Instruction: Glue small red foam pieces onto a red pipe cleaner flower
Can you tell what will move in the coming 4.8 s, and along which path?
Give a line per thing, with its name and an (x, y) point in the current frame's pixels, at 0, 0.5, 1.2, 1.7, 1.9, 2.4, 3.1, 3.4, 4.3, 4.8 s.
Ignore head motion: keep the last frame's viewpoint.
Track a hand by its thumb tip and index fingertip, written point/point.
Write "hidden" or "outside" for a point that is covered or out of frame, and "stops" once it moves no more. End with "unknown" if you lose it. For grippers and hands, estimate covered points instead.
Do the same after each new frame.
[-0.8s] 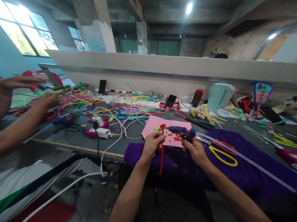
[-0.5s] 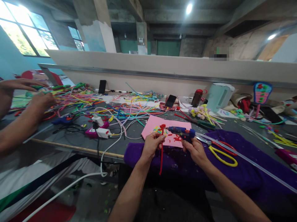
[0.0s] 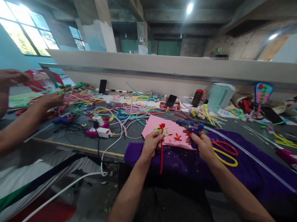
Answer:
red pipe cleaner flower: (161, 146) (162, 145) (161, 147) (162, 151) (161, 153) (163, 154) (164, 153) (163, 152) (158, 154) (158, 154)
blue hot glue gun: (192, 126) (187, 124) (182, 129) (179, 126) stops
right hand: (191, 134)/(188, 135) (188, 126)/(189, 127) (186, 123)/(187, 124) (172, 131)/(169, 132) (171, 135)/(170, 137) (171, 131)/(172, 133) (173, 128)/(173, 129) (173, 127)/(172, 129) (177, 137)/(174, 135) (177, 138)/(175, 136)

